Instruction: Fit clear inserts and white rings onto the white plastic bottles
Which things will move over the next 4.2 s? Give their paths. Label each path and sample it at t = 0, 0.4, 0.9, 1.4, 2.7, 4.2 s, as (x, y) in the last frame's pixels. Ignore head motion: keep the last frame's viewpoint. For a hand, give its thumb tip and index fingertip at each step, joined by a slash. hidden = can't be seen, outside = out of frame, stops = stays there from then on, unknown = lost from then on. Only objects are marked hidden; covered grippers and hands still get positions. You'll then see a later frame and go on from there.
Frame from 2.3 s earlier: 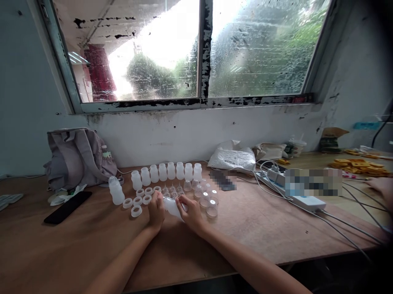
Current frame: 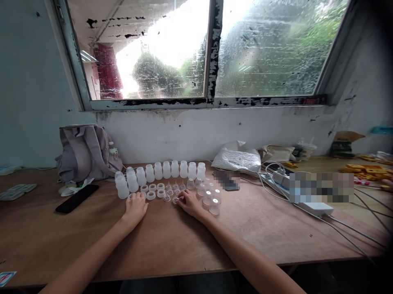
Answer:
white plastic ring: (147, 201) (151, 198) (172, 203) (172, 206) (179, 201) (145, 171)
clear nipple insert: (175, 200) (173, 207) (174, 206) (173, 206) (181, 199) (145, 168)
left hand: (146, 203)/(143, 200) (154, 203)/(153, 198) (177, 208)/(177, 201) (178, 211)/(176, 203) (179, 204)/(179, 198) (150, 172)/(148, 171)
right hand: (178, 202)/(178, 199) (176, 207)/(175, 203) (181, 202)/(176, 200) (182, 202)/(177, 200) (185, 199)/(184, 196) (183, 196)/(182, 190)

